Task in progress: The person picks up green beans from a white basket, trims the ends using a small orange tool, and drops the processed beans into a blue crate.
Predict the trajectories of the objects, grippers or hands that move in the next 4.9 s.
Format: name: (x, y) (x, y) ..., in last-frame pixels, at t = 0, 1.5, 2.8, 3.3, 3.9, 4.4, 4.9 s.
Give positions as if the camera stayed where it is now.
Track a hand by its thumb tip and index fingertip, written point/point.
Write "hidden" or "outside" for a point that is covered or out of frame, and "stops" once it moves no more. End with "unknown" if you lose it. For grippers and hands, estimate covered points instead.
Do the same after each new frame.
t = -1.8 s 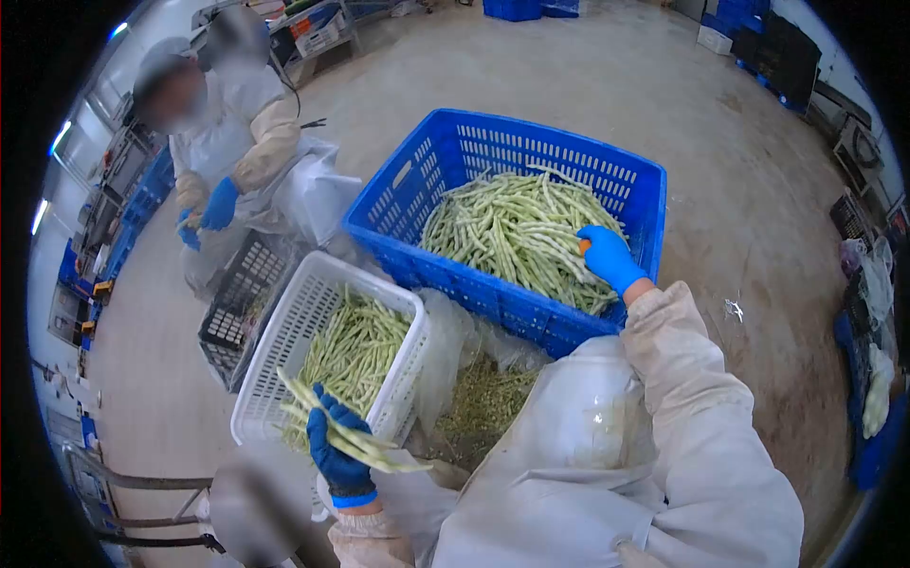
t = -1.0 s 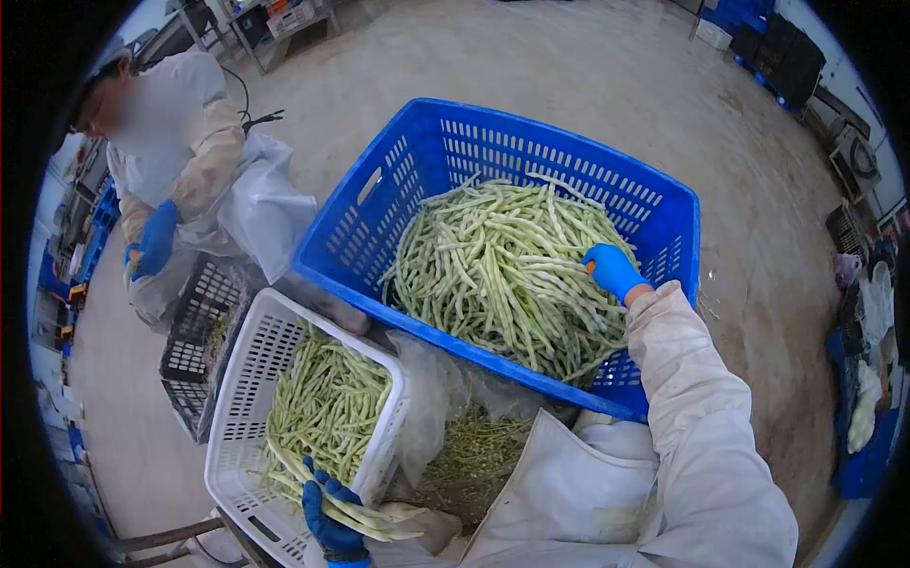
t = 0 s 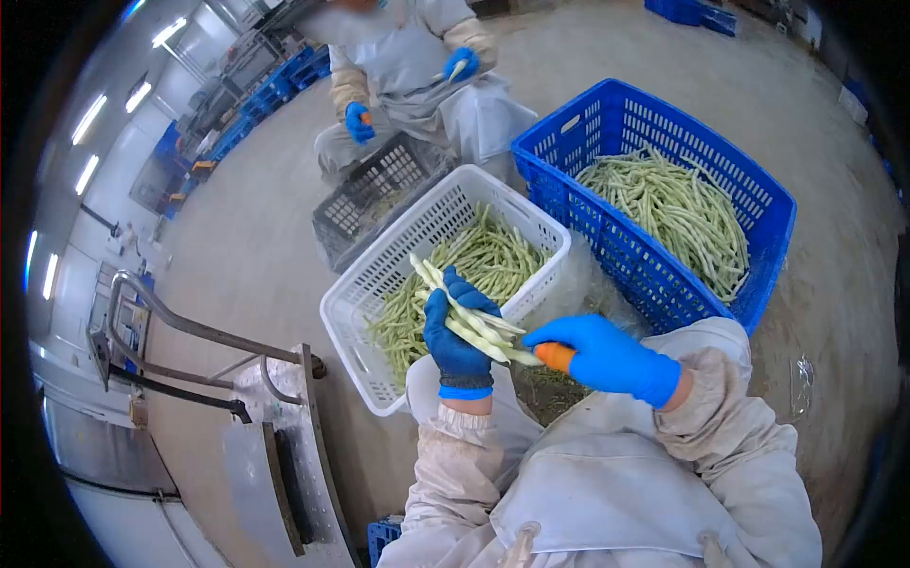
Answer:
small orange-handled knife: (549, 355) (572, 360) (643, 330) (579, 370) (630, 324) (568, 374) (597, 346)
small bunch of green beans: (466, 318) (525, 347) (487, 330) (478, 323) (531, 328) (493, 316) (566, 342)
left hand: (436, 292)/(448, 269) (502, 311)/(524, 277) (467, 305)/(483, 284) (452, 297)/(462, 278) (513, 301)/(537, 276) (467, 295)/(468, 279) (553, 311)/(569, 292)
right hand: (544, 358)/(529, 340) (568, 354)/(559, 343) (641, 319)/(631, 298) (576, 367)/(568, 352) (628, 323)/(623, 308) (558, 371)/(554, 361) (584, 355)/(580, 340)

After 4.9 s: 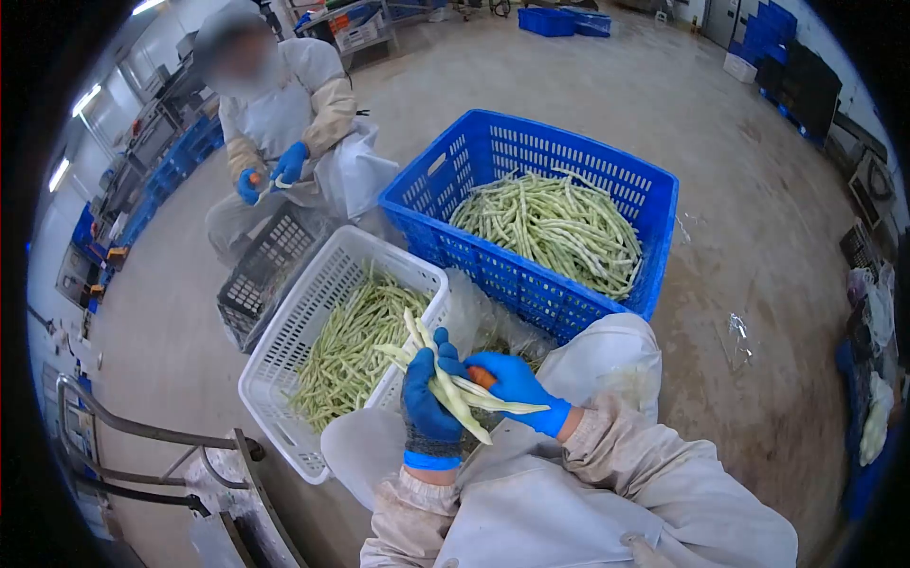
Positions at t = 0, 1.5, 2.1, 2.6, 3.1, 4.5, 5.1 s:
small orange-handled knife: (479, 376) (498, 380) (512, 408) (505, 410) (489, 407) (464, 328) (474, 359)
small bunch of green beans: (444, 381) (485, 242) hidden hidden hidden hidden hidden
single pale green bean: hidden hidden hidden hidden (379, 361) (386, 355) (361, 336)
left hand: (422, 356)/(437, 333) (487, 205)/(482, 205) (287, 383)/(283, 374) (362, 363)/(362, 354) (367, 370)/(366, 365) (355, 397)/(363, 365) (371, 356)/(383, 326)
right hand: (467, 388)/(462, 375) (503, 385)/(498, 377) (509, 408)/(509, 400) (497, 411)/(499, 403) (485, 406)/(486, 399) (450, 329)/(443, 324) (471, 357)/(449, 327)

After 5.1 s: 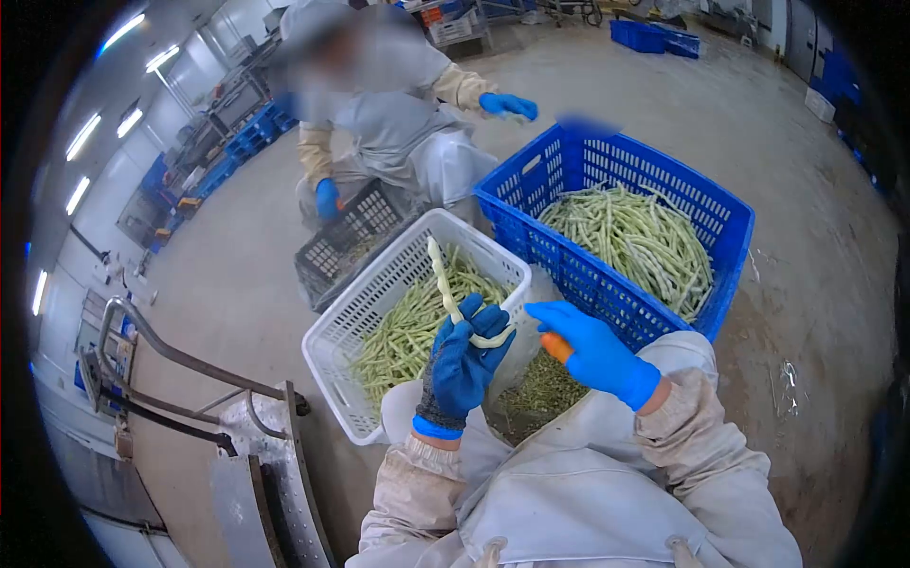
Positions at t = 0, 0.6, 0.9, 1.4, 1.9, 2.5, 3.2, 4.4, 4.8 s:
small orange-handled knife: (553, 345) (552, 335) (560, 342) (552, 358) (576, 335) (563, 402) (552, 417) (538, 404) (541, 406)
single pale green bean: (452, 305) (468, 321) (479, 311) (487, 315) (531, 348) hidden hidden hidden hidden
bunch of long green beans: hidden hidden hidden hidden hidden hidden hidden (455, 330) (386, 328)
left hand: (459, 325)/(474, 300) (489, 329)/(485, 307) (496, 326)/(498, 309) (499, 328)/(505, 316) (529, 348)/(539, 345) (586, 250)/(585, 235) (430, 349)/(429, 339) (453, 343)/(444, 335) (386, 340)/(385, 335)
right hand: (550, 343)/(535, 311) (542, 335)/(532, 325) (551, 336)/(542, 326) (552, 357)/(544, 347) (576, 330)/(566, 321) (566, 392)/(549, 378) (546, 417)/(545, 408) (535, 404)/(533, 394) (537, 406)/(534, 395)

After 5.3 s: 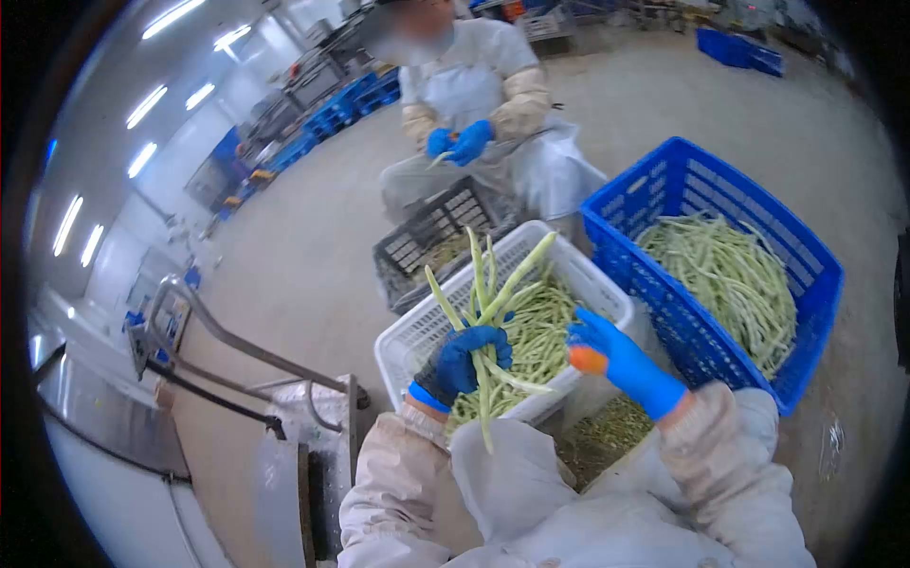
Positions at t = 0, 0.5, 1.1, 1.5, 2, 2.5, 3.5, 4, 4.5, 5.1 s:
small orange-handled knife: (584, 359) (617, 433) (677, 418) (728, 362) (685, 390) (726, 371) (720, 377) (641, 441) (654, 408) (678, 415)
bunch of long green beans: (482, 329) (623, 481) (603, 439) (606, 443) (598, 449) (590, 441) (596, 432) (606, 417) (634, 407) (622, 430)
left hand: (492, 337)/(509, 325) (621, 469)/(652, 454) (624, 447)/(629, 436) (626, 455)/(633, 439) (619, 465)/(627, 448) (611, 460)/(615, 449) (610, 460)/(604, 440) (613, 446)/(601, 414) (643, 424)/(631, 403) (628, 455)/(619, 435)
right hand: (577, 359)/(578, 317) (607, 438)/(608, 400) (678, 418)/(664, 399) (709, 368)/(707, 355) (689, 391)/(669, 374) (723, 363)/(717, 344) (719, 372)/(712, 357) (637, 438)/(623, 422) (658, 399)/(657, 392) (676, 412)/(668, 394)

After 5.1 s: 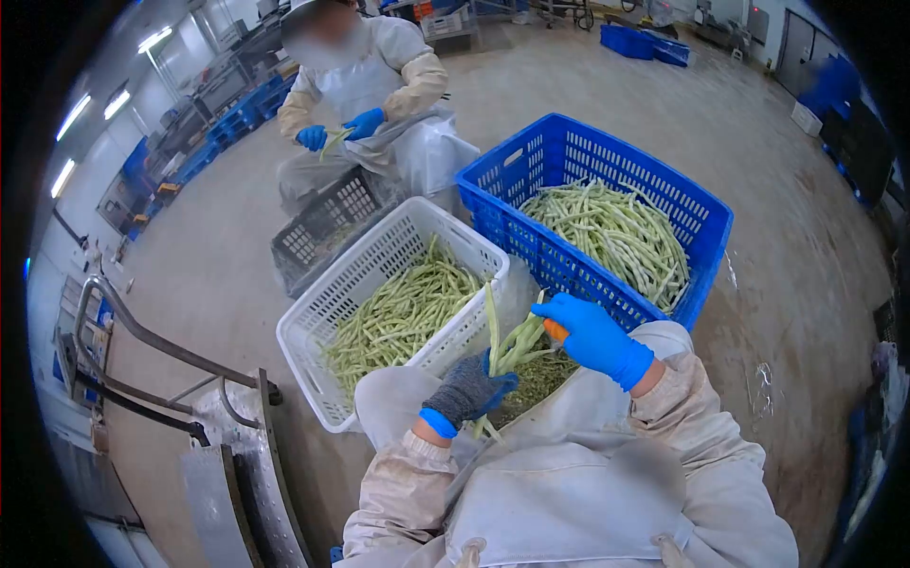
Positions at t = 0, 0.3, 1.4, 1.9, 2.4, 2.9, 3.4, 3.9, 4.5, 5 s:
small orange-handled knife: (553, 329) (559, 318) (623, 289) (524, 364) (529, 350) (541, 341) (554, 330) (618, 262) (557, 364) (560, 362)
bunch of long green beans: (505, 358) (516, 361) (470, 376) (502, 376) (502, 373) (510, 375) (519, 377) (511, 383) (449, 336) (441, 336)
left hand: (515, 380)/(504, 366) (526, 381)/(515, 365) (489, 398)/(491, 384) (508, 395)/(490, 329) (510, 394)/(503, 352) (511, 392)/(510, 360) (515, 404)/(511, 381) (509, 404)/(506, 385) (460, 324)/(448, 301) (443, 320)/(433, 305)
right hand: (550, 327)/(538, 310) (554, 318)/(548, 311) (612, 284)/(607, 272) (520, 362)/(507, 358) (527, 348)/(516, 342) (533, 355)/(531, 353) (557, 320)/(530, 297) (605, 269)/(602, 263) (552, 363)/(539, 346) (556, 356)/(549, 347)

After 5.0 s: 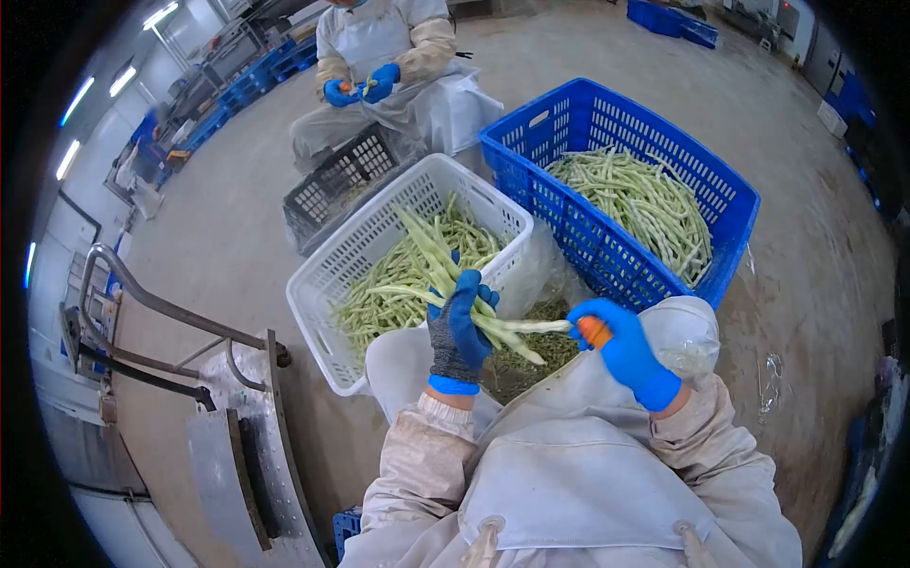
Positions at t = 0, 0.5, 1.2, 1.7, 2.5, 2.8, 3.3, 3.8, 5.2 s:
small orange-handled knife: (590, 329) (538, 338) (582, 347) (524, 322) (559, 312) (568, 325) (606, 284) (554, 332) (593, 324)
bunch of long green beans: (464, 295) (455, 292) (429, 283) (452, 277) (439, 276) (456, 279) (515, 316) (500, 292) (532, 331)
left hand: (467, 278)/(456, 262) (457, 273)/(443, 262) (431, 259)/(412, 249) (468, 262)/(461, 257) (439, 256)/(420, 246) (448, 255)/(440, 246) (525, 299)/(535, 279) (512, 287)/(502, 258) (543, 325)/(552, 304)
right hand: (586, 323)/(579, 313) (534, 333)/(528, 320) (581, 335)/(574, 323) (517, 318)/(508, 312) (559, 310)/(549, 289) (566, 324)/(552, 309) (605, 281)/(599, 268) (558, 326)/(549, 312) (599, 323)/(591, 314)

